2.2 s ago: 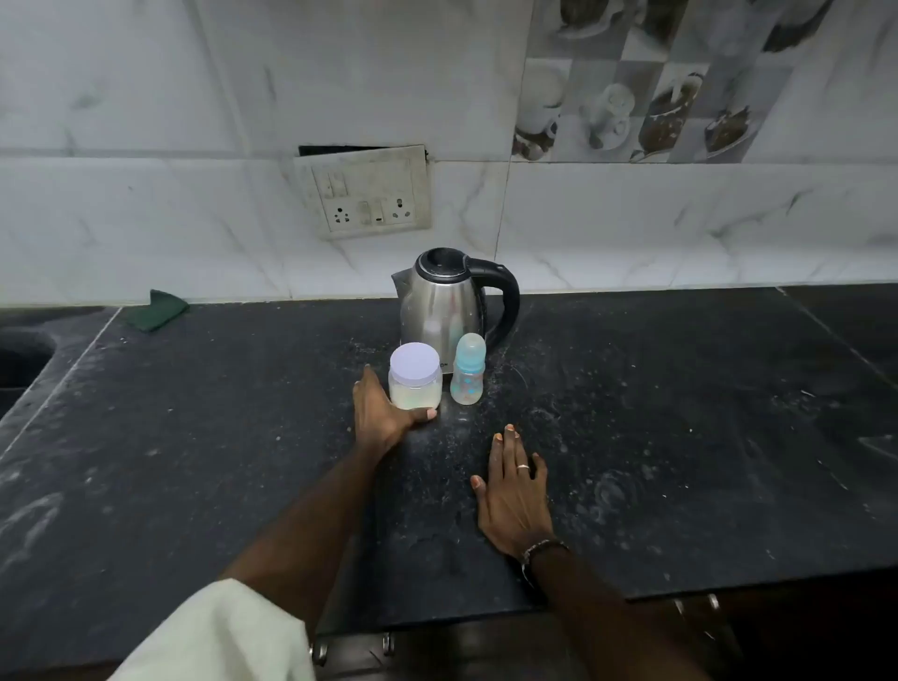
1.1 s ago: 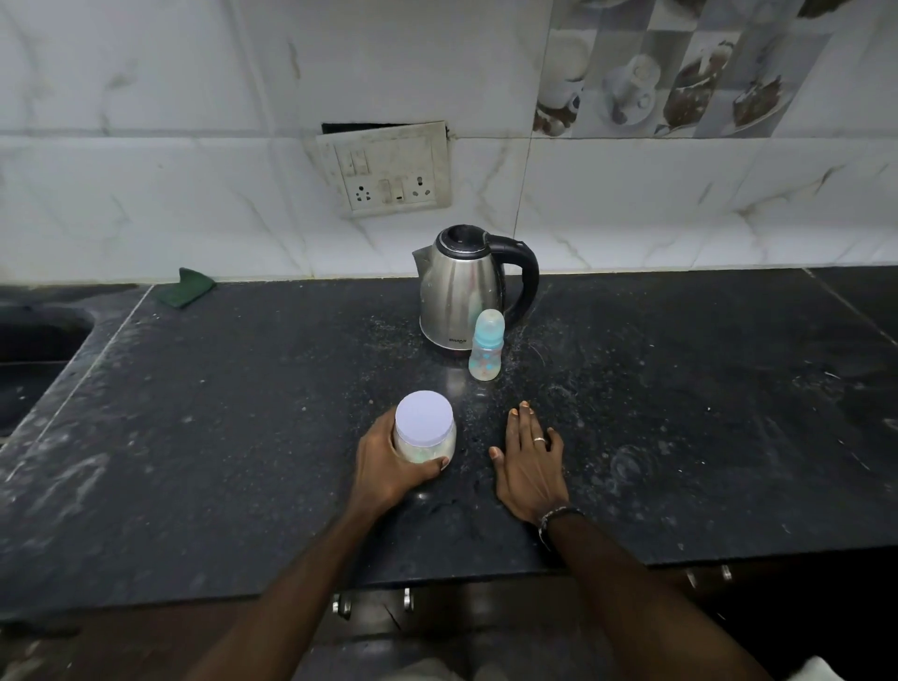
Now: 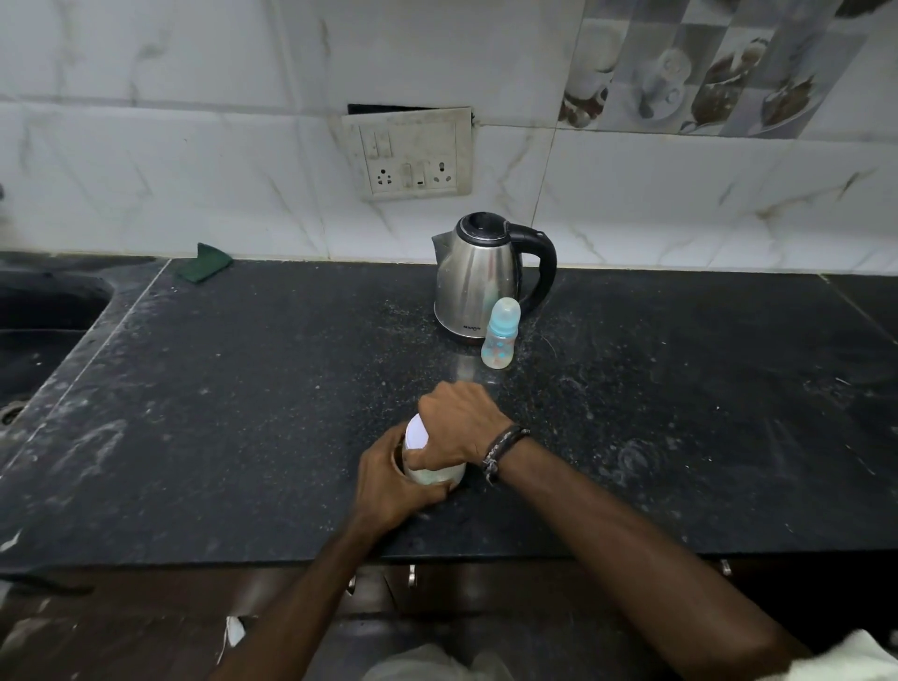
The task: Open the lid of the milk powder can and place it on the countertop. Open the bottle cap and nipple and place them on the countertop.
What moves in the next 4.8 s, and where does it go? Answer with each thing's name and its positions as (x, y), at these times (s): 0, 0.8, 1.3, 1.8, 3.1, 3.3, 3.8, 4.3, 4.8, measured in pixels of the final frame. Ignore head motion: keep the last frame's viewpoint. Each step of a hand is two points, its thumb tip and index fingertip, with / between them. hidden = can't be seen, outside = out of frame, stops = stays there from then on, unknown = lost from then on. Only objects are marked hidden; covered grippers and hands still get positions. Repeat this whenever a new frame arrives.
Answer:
lavender jar lid: (420, 433) (423, 438) (422, 454) (424, 448) (478, 509) stops
clear baby bottle: (498, 348) (498, 348) (498, 348) (498, 348) (498, 348) (498, 348) (498, 348) (511, 379) (541, 458)
clear bottle cap: (507, 310) (507, 310) (507, 310) (507, 310) (507, 310) (507, 310) (501, 310) (518, 341) (555, 423)
bottle nipple with blue ring: (502, 327) (502, 327) (502, 327) (502, 327) (502, 327) (502, 327) (496, 326) (512, 358) (543, 438)
left hand: (450, 485)/(421, 427) (450, 487)/(426, 438) (445, 490)/(425, 440) (445, 490)/(423, 433) (452, 489)/(423, 428) (453, 489)/(425, 427) (458, 491)/(424, 423) (460, 492)/(397, 410) (465, 466)/(398, 396)
right hand: (405, 449)/(433, 414) (415, 458)/(412, 414) (427, 473)/(396, 429) (435, 457)/(406, 418) (464, 525)/(491, 485) (479, 411)/(509, 387) (494, 330)/(501, 297) (515, 362)/(515, 330) (548, 445)/(547, 408)

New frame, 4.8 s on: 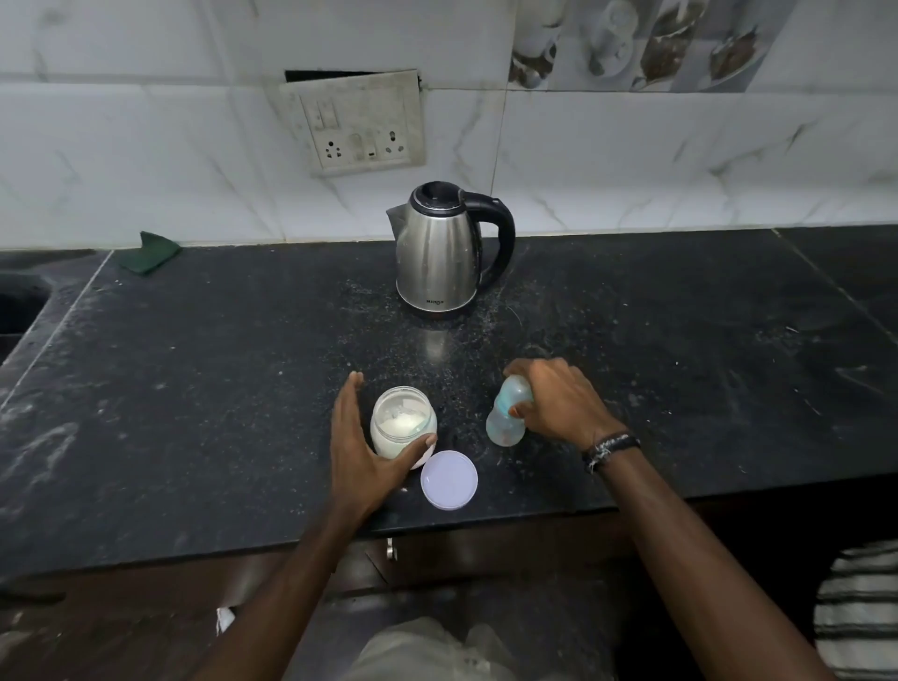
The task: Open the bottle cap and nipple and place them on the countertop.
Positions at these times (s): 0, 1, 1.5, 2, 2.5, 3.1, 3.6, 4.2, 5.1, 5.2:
clear baby bottle: (507, 424) (514, 435) (514, 442) (515, 430) (514, 429) stops
clear bottle cap: (516, 389) (523, 403) (540, 391) (558, 378) (603, 406) stops
bottle nipple with blue ring: (507, 404) (515, 422) (519, 416) (523, 411) (523, 410) (523, 411) (517, 402) (518, 412) (513, 405) (509, 422)
left hand: (429, 438)/(358, 374) (534, 439)/(524, 410) (535, 438)/(520, 424) (536, 444)/(519, 401) (537, 442)/(518, 398) (536, 442)/(515, 398) (531, 444)/(518, 412) stops
right hand: (510, 410)/(509, 375) (514, 424)/(517, 392) (492, 384)/(528, 396) (547, 398)/(555, 353) (597, 426)/(613, 397) (580, 411)/(607, 371) (502, 405)/(532, 397) (519, 430)/(515, 400) (498, 408)/(518, 387) (504, 403)/(521, 392)

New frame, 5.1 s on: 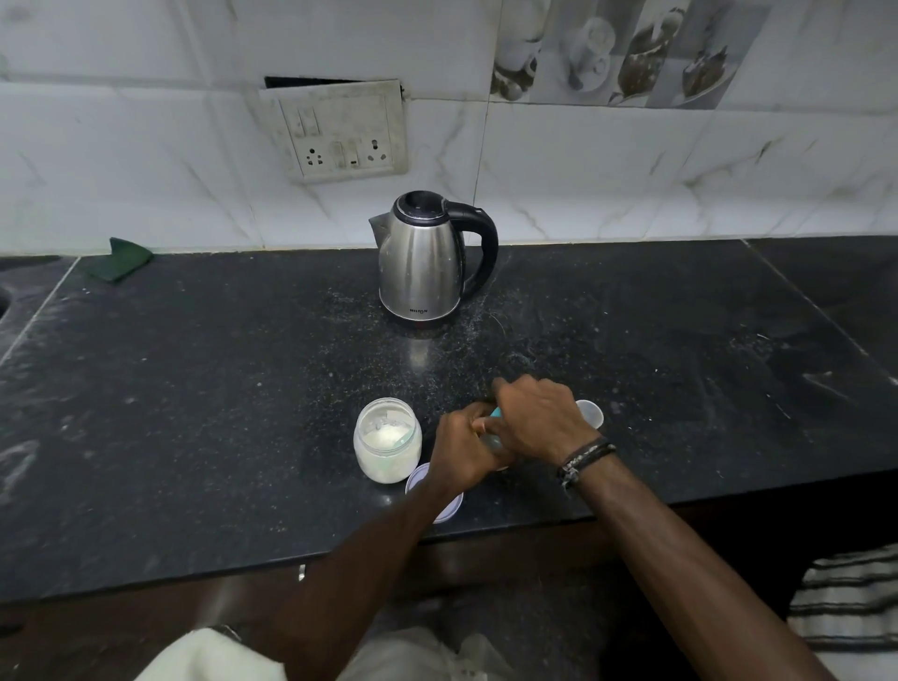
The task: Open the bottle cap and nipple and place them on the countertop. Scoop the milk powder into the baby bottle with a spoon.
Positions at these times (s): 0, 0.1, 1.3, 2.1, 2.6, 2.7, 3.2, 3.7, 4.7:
bottle nipple with blue ring: (498, 417) (494, 434) (544, 446) stops
left hand: (518, 449)/(501, 430) (518, 451)/(499, 427) (518, 454)/(503, 415) (528, 462)/(472, 386) (458, 423)/(367, 338) (436, 438)/(339, 349) (420, 482)/(371, 402) (415, 476)/(379, 408) (415, 473)/(375, 407)
right hand: (483, 419)/(503, 397) (489, 414)/(505, 402) (543, 463)/(543, 428) (544, 437)/(547, 392) (438, 385)/(447, 376) (422, 389)/(420, 393) (396, 429)/(390, 408) (389, 425)/(390, 412) (375, 439)/(398, 434)

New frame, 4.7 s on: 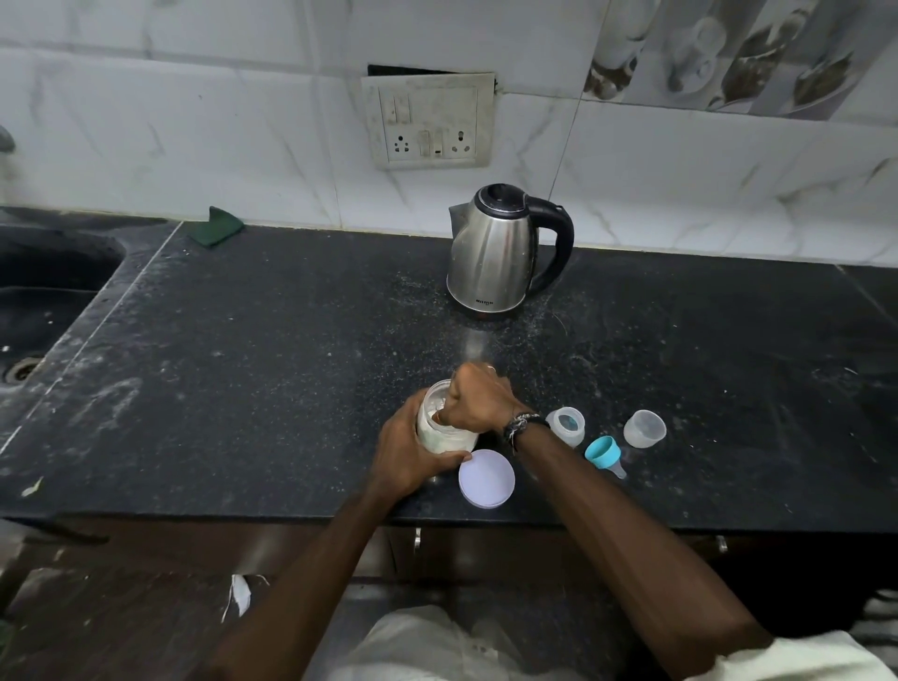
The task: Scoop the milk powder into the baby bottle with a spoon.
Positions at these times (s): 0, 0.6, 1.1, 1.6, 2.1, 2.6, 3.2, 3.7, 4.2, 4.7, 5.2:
pale green measuring scoop: hidden (457, 408) (466, 412) (484, 384) (586, 388) (586, 414) (568, 423) (567, 419) hidden hidden hidden
left hand: (474, 456)/(440, 388) (472, 459)/(443, 391) (473, 460)/(446, 391) (487, 462)/(405, 364) (600, 450)/(528, 345) (590, 465)/(542, 385) (577, 454)/(564, 411) stops
right hand: (438, 418)/(462, 416) (462, 399)/(487, 409) (479, 392)/(500, 405) (505, 372)/(526, 391) (619, 382)/(631, 402) (612, 405)/(624, 427) (591, 413)/(590, 417) (588, 412)/(586, 408) (575, 418)/(581, 415) stops

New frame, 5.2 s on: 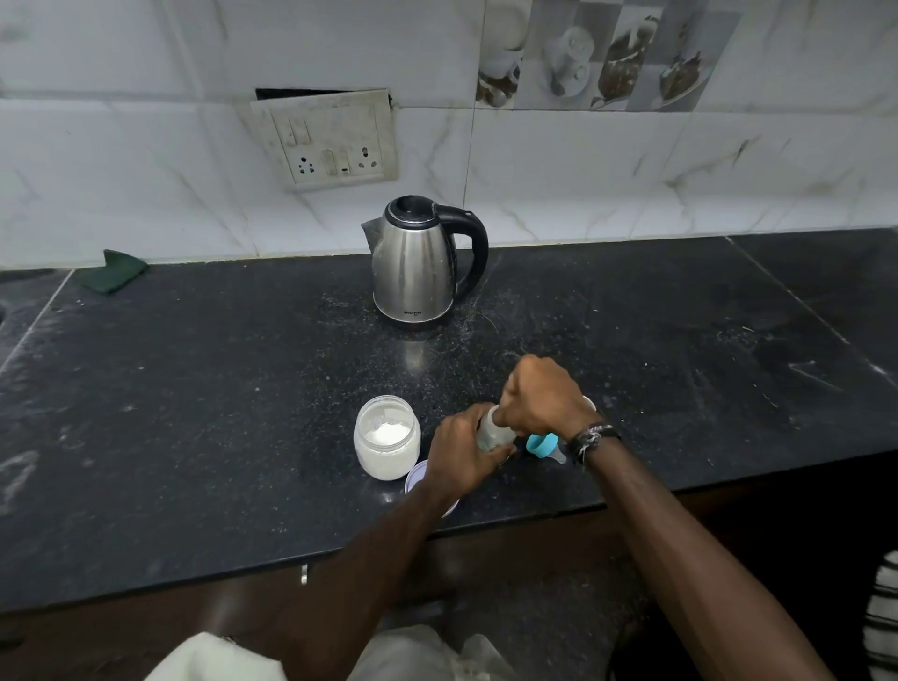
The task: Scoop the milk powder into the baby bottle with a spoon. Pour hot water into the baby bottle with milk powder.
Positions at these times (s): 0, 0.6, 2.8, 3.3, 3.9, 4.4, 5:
steel electric kettle: (414, 260) (414, 260) (414, 260) (414, 260) (414, 260) (417, 261) (471, 321)
right hand: (500, 419)/(513, 414) (500, 419)/(514, 410) (397, 387)/(389, 399) (443, 288)/(443, 315) (472, 202)/(483, 213) (470, 207)/(469, 238) (521, 243)/(518, 267)

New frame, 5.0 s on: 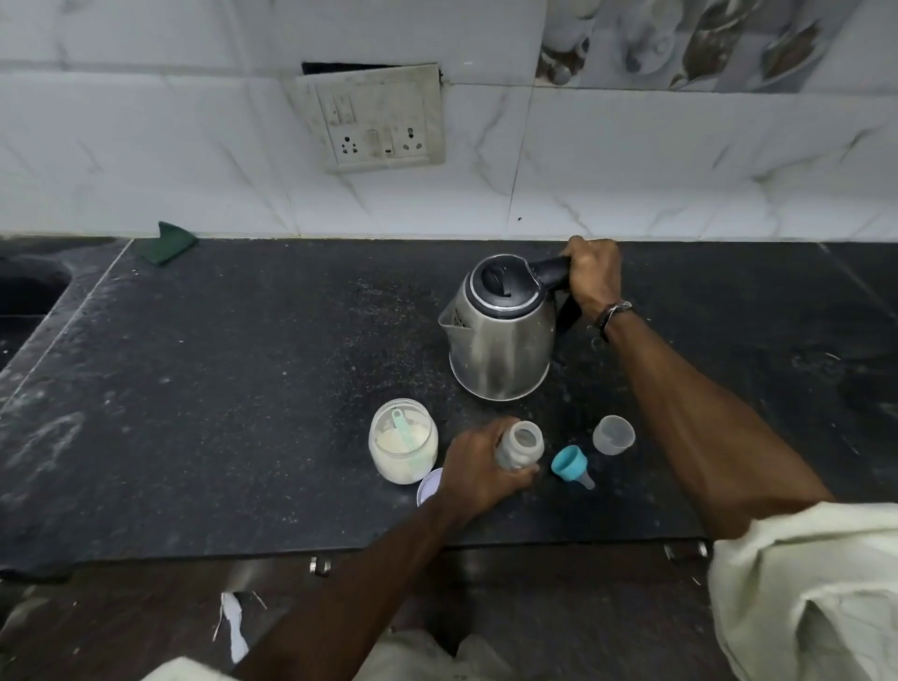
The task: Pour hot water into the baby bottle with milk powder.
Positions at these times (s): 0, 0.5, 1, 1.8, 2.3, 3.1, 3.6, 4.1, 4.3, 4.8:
steel electric kettle: (502, 327) (588, 354) (586, 370) (580, 378) (576, 378) (573, 382) stops
right hand: (567, 245)/(562, 271) (624, 254)/(627, 280) (588, 281)/(620, 289) (574, 302)/(604, 303) (568, 304)/(598, 306) (563, 309)/(592, 312) (560, 314)/(590, 316) (557, 315)/(585, 319) stops

